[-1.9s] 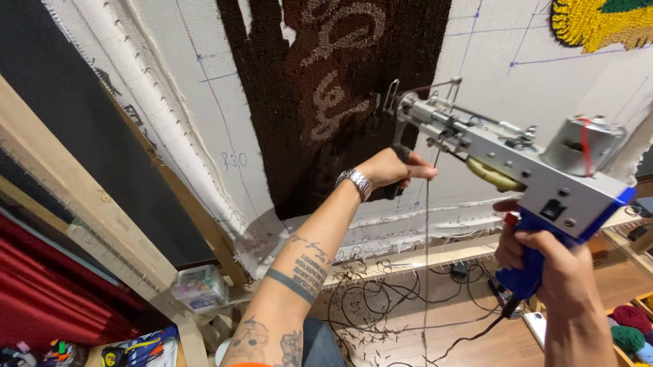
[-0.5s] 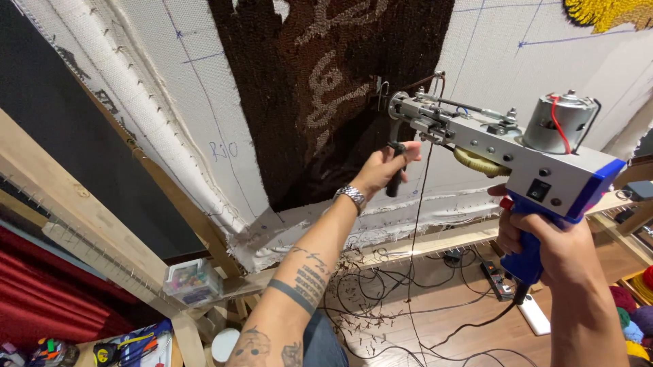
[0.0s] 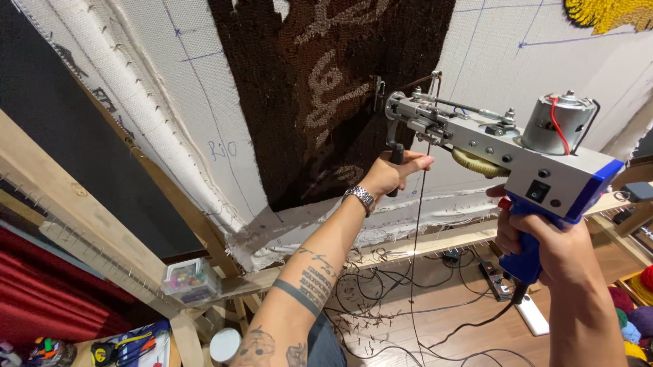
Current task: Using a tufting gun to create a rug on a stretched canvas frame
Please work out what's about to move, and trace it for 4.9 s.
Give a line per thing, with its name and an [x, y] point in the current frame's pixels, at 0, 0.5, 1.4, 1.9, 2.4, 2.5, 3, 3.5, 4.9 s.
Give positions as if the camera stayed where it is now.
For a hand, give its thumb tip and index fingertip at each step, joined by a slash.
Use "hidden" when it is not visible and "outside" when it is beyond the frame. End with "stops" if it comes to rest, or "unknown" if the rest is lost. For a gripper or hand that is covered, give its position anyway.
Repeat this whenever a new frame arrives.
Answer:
blue and silver tufting gun: [500, 155] [481, 149] [450, 139] [455, 135] [465, 132] [470, 136] [539, 158] [474, 199] [337, 288]
brown yarn strand: [421, 199] [415, 199] [404, 178] [409, 171] [415, 169] [400, 178] [431, 187] hidden hidden
left hand: [429, 161]/[432, 164] [421, 154]/[423, 156] [402, 136]/[396, 135] [402, 127]/[401, 131] [407, 123]/[404, 124] [407, 127]/[409, 122] [448, 149]/[449, 154] [397, 195]/[408, 195] [292, 293]/[301, 301]
right hand: [511, 221]/[491, 195] [486, 213]/[471, 189] [436, 190]/[433, 188] [444, 184]/[441, 182] [457, 180]/[451, 179] [463, 182]/[453, 179] [537, 215]/[514, 197] [499, 249]/[485, 228] [384, 167]/[383, 165]

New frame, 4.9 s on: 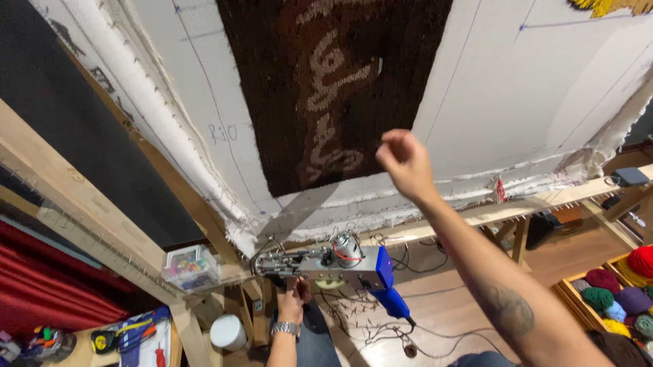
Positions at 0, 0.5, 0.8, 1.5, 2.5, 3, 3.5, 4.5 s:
blue and silver tufting gun: [337, 267] [350, 262] [364, 269] [366, 267] [373, 263] [438, 220] [519, 147] [500, 124]
brown yarn strand: hidden hidden [326, 306] [328, 309] [333, 303] [365, 270] [432, 216] [423, 191]
left hand: [293, 273]/[303, 280] [299, 273]/[307, 275] [315, 279]/[320, 285] [326, 272]/[326, 275] [333, 271]/[328, 272] [384, 232]/[377, 223] [443, 159]/[436, 156] [438, 136]/[431, 136]
right hand: [388, 144]/[387, 141] [378, 309]/[378, 276] [372, 304]/[382, 313] [377, 299]/[389, 316] [390, 298]/[395, 297] [447, 266]/[455, 276] [519, 212]/[503, 205] [495, 180]/[485, 175]

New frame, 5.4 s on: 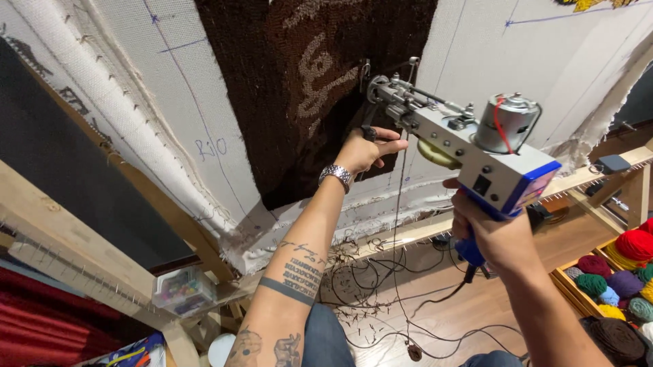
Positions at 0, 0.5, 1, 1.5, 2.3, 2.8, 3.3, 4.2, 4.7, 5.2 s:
blue and silver tufting gun: [459, 146] [476, 146] [481, 149] [480, 147] [445, 137] [444, 134] [442, 127] [443, 123] [444, 120] [444, 117]
brown yarn strand: [399, 194] [416, 198] [421, 193] [419, 194] [408, 171] stops
left hand: [406, 145]/[397, 137] [418, 147]/[408, 143] [418, 148]/[410, 144] [417, 147]/[409, 144] [394, 137]/[382, 132] [362, 124]/[346, 126] [366, 118]/[340, 113] [366, 111]/[339, 110] [370, 104]/[348, 112] [370, 97]/[361, 118]
right hand: [454, 195]/[448, 190] [473, 201]/[464, 190] [481, 205]/[471, 193] [479, 200]/[469, 190] [449, 188]/[443, 177] [426, 187]/[421, 180] [424, 178]/[419, 171] [430, 173]/[424, 169] [436, 174]/[428, 169] [438, 170]/[430, 164]

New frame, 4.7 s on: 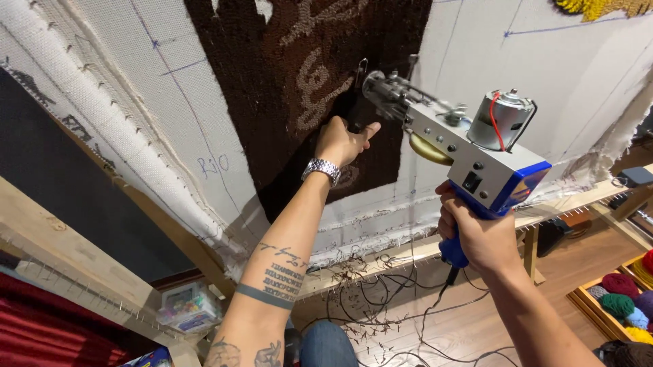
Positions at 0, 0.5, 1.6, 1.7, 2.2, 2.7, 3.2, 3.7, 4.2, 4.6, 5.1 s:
blue and silver tufting gun: [453, 145] [453, 143] [598, 212] [600, 226] [604, 317] outside outside [588, 362] [580, 359] [583, 353] [555, 241]
brown yarn strand: [411, 194] [411, 194] [411, 194] [411, 194] [411, 194] outside outside outside outside [407, 215] [407, 215]
left hand: [374, 127]/[352, 134] [374, 120]/[365, 141] [488, 197]/[458, 188] [484, 214]/[425, 216] [478, 296]/[441, 275] [435, 264]/[442, 261] [418, 264]/[424, 271] [436, 275]/[439, 270] [438, 279]/[434, 281] [443, 274]/[427, 236] [421, 249]/[425, 248]
right hand: [444, 204]/[435, 198] [446, 201]/[437, 193] [601, 297]/[589, 278] [595, 302]/[589, 301] outside/[580, 363] outside outside outside outside outside [591, 322]/[573, 299]

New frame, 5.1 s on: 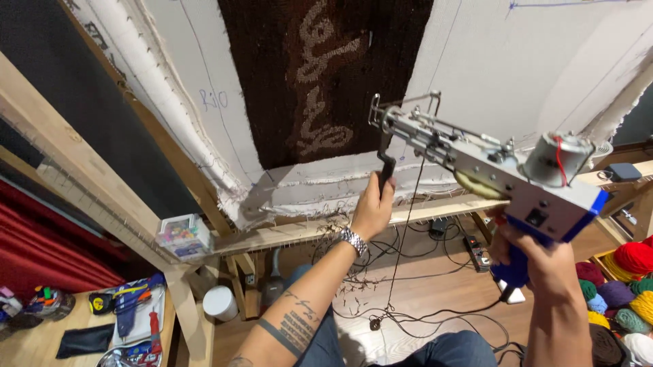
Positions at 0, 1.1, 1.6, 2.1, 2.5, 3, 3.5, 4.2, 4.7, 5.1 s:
blue and silver tufting gun: [495, 175] [461, 107] [413, 105] [413, 102] [419, 101] [417, 96] [419, 89] [468, 102] [492, 112] [493, 111]
brown yarn strand: [410, 209] [410, 209] [410, 209] [410, 209] [410, 209] [410, 209] [410, 209] [399, 148] [417, 157] [406, 161]
left hand: [391, 184]/[395, 185] [371, 127]/[369, 114] [352, 109]/[348, 100] [343, 102]/[338, 89] [345, 100]/[340, 88] [343, 92]/[338, 81] [344, 85]/[339, 71] [408, 116]/[410, 113] [435, 126]/[429, 126] [422, 136]/[420, 136]
right hand: [503, 230]/[496, 217] [453, 153]/[446, 150] [405, 144]/[403, 138] [398, 145]/[394, 144] [403, 145]/[399, 142] [398, 141]/[396, 140] [403, 135]/[399, 133] [453, 147]/[442, 136] [481, 164]/[466, 153] [481, 164]/[467, 151]

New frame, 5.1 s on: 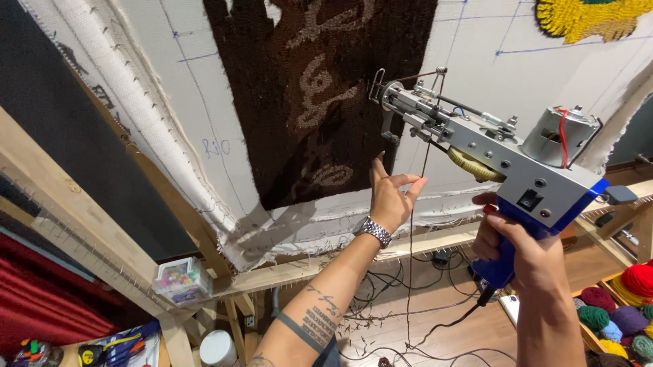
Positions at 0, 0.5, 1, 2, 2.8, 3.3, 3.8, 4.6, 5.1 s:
blue and silver tufting gun: [494, 159] [470, 150] [458, 147] [412, 148] [416, 136] [444, 143] [482, 161] [488, 160] [462, 150]
brown yarn strand: [413, 214] [396, 209] [376, 193] [376, 193] [376, 193] [376, 193] [420, 211] [410, 218] [397, 217]
left hand: [424, 180]/[422, 179] [416, 187]/[411, 186] [416, 187]/[406, 175] [339, 136]/[329, 130] [338, 130]/[331, 116] [410, 162]/[394, 148] [428, 167]/[422, 153] [423, 183]/[425, 180] [418, 180]/[406, 163]
right hand: [490, 216]/[474, 201] [464, 204]/[451, 195] [452, 199]/[441, 188] [397, 196]/[395, 193] [401, 185]/[399, 181] [430, 193]/[427, 181] [476, 216]/[462, 204] [481, 217]/[467, 201] [457, 206]/[446, 192]

